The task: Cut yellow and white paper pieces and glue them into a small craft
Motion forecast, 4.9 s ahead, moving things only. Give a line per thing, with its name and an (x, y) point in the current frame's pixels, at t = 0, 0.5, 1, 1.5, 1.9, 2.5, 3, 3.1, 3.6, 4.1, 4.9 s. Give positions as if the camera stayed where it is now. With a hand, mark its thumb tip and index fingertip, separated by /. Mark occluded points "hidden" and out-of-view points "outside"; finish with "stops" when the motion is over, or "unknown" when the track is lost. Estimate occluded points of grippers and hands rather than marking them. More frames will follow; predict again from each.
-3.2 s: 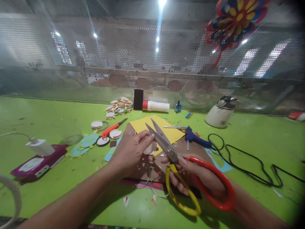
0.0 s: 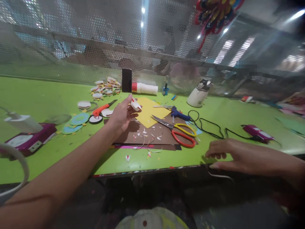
large scissors with red and yellow handles: (175, 130) (175, 129) (173, 128) (175, 127) (179, 109) (173, 112) (168, 120) (168, 121) (169, 125) (173, 125) (173, 125)
round white paper cup base with red marks: (136, 106) (142, 107) (140, 102) (137, 97) (135, 97) (136, 101) (137, 100) (137, 101) (135, 101) (139, 104) (141, 106)
left hand: (132, 94)/(138, 100) (137, 101)/(142, 97) (134, 97)/(140, 94) (131, 94)/(135, 89) (129, 92)/(134, 88) (130, 97)/(138, 96) (130, 96)/(137, 93) (131, 97)/(137, 93) (129, 96)/(134, 92) (134, 100)/(139, 97) (136, 101)/(142, 99)
right hand: (214, 166)/(207, 158) (179, 131)/(177, 132) (187, 138)/(173, 126) (178, 131)/(174, 124) (177, 117)/(172, 106) (171, 116)/(166, 111) (167, 123)/(165, 118) (168, 123)/(165, 119) (170, 124)/(168, 120) (159, 124)/(153, 120) (156, 127)/(147, 124)

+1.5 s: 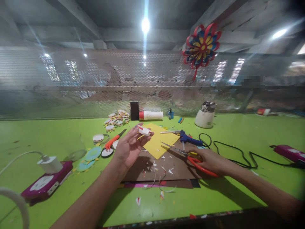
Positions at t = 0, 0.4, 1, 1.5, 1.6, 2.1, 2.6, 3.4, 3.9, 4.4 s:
large scissors with red and yellow handles: (188, 156) (186, 138) (182, 140) (178, 149) (179, 149) (180, 154) (184, 155) stops
round white paper cup base with red marks: (144, 131) (143, 131) (144, 134) (144, 133) (145, 133) (143, 133) (146, 136) (148, 138) (153, 141) (159, 146)
left hand: (139, 129)/(142, 123) (137, 127)/(141, 122) (139, 130)/(145, 129) (138, 131)/(144, 126) (139, 131)/(144, 126) (137, 131)/(142, 125) (142, 133)/(146, 129) (144, 134)/(149, 131) (149, 137)/(153, 133) (154, 141)/(160, 141)
right hand: (191, 161)/(186, 152) (186, 148)/(178, 134) (180, 144)/(174, 138) (178, 153)/(175, 146) (179, 152)/(175, 147) (181, 153)/(178, 148) (169, 154)/(162, 150) (166, 159)/(157, 156) (172, 147)/(168, 145) (165, 155)/(162, 145)

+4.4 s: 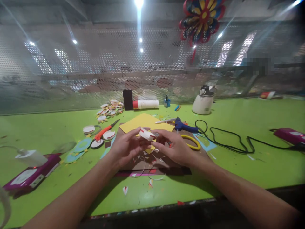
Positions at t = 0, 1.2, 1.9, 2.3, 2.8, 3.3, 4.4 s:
round white paper cup base with red marks: (147, 135) (150, 137) (151, 137) (150, 137) (152, 135) (151, 133) (154, 140)
left hand: (142, 130)/(149, 129) (148, 137)/(154, 130) (149, 140)/(154, 130) (151, 139)/(154, 130) (147, 133)/(152, 125) (148, 134)/(148, 122) (147, 132)/(155, 131)
right hand: (154, 143)/(151, 134) (157, 142)/(156, 139) (156, 142)/(156, 140) (157, 142)/(156, 140) (158, 140)/(156, 138) (163, 139)/(156, 129) (157, 138)/(155, 128)

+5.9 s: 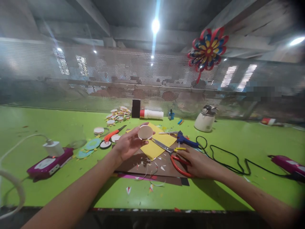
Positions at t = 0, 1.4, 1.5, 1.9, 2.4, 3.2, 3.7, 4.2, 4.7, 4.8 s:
large scissors with red and yellow handles: (175, 155) (164, 158) (163, 157) (162, 156) (164, 157) (165, 159) (167, 160) (171, 166) (172, 170) (172, 171)
round white paper cup base with red marks: (145, 132) (138, 127) (138, 127) (140, 128) (140, 127) (141, 127) (141, 129) (141, 130) stops
left hand: (140, 127)/(148, 123) (132, 124)/(140, 121) (133, 124)/(140, 120) (135, 126)/(141, 119) (136, 126)/(142, 120) (138, 128)/(143, 122) (138, 128)/(143, 123) (136, 127)/(143, 123) (138, 131)/(144, 125) (138, 131)/(144, 124)
right hand: (187, 166)/(176, 156) (157, 161)/(159, 163) (157, 161)/(160, 164) (154, 160)/(156, 161) (155, 159)/(157, 163) (155, 159)/(155, 163) (156, 160)/(158, 168) (168, 157)/(160, 170) (171, 159)/(159, 173) (171, 160)/(160, 174)

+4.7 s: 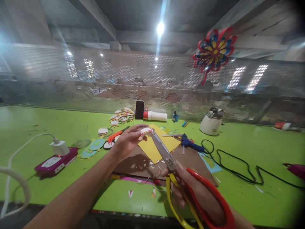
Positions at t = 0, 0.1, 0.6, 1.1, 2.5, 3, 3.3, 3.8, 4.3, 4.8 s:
large scissors with red and yellow handles: (176, 176) (176, 176) (176, 178) (175, 178) (173, 182) (173, 179) (174, 179) (173, 179) (179, 182) (178, 183)
round white paper cup base with red marks: (146, 133) (145, 133) (147, 135) (147, 135) (148, 137) (147, 137) (148, 137) (149, 138) (149, 136) (152, 137)
left hand: (141, 132)/(147, 127) (141, 133)/(148, 126) (142, 135)/(149, 126) (143, 136)/(149, 127) (142, 137)/(150, 129) (143, 137)/(150, 130) (143, 136)/(150, 132) (144, 137)/(151, 133) (148, 140)/(152, 128) (151, 142)/(153, 128)
right hand: (175, 163)/(162, 177) (175, 165)/(163, 179) (176, 169)/(164, 183) (174, 169)/(162, 180) (172, 172)/(162, 182) (171, 174)/(160, 183) (170, 172)/(160, 184) (169, 175)/(170, 203) (169, 179)/(167, 191) (166, 178)/(162, 173)

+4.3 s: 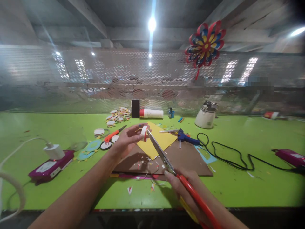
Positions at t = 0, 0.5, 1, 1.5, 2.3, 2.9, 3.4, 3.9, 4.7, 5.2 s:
large scissors with red and yellow handles: (175, 174) (174, 175) (173, 174) (172, 174) (175, 176) (174, 175) (179, 177) (190, 185) (190, 190) (188, 191)
round white paper cup base with red marks: (145, 133) (147, 133) (147, 134) (148, 134) (148, 135) (147, 134) (147, 135) (144, 139) (144, 146) (145, 146)
left hand: (144, 137)/(147, 125) (147, 138)/(148, 125) (149, 139)/(149, 126) (149, 139)/(149, 127) (149, 140)/(150, 128) (148, 140)/(150, 128) (148, 139)/(149, 127) (140, 131)/(150, 134) (142, 135)/(146, 142) (143, 136)/(149, 143)
right hand: (165, 172)/(164, 184) (162, 172)/(159, 168) (162, 172)/(161, 167) (162, 174)/(163, 169) (166, 175)/(163, 169) (166, 173)/(163, 164) (169, 175)/(163, 169) (186, 187)/(189, 210) (187, 181)/(173, 199) (185, 187)/(173, 200)

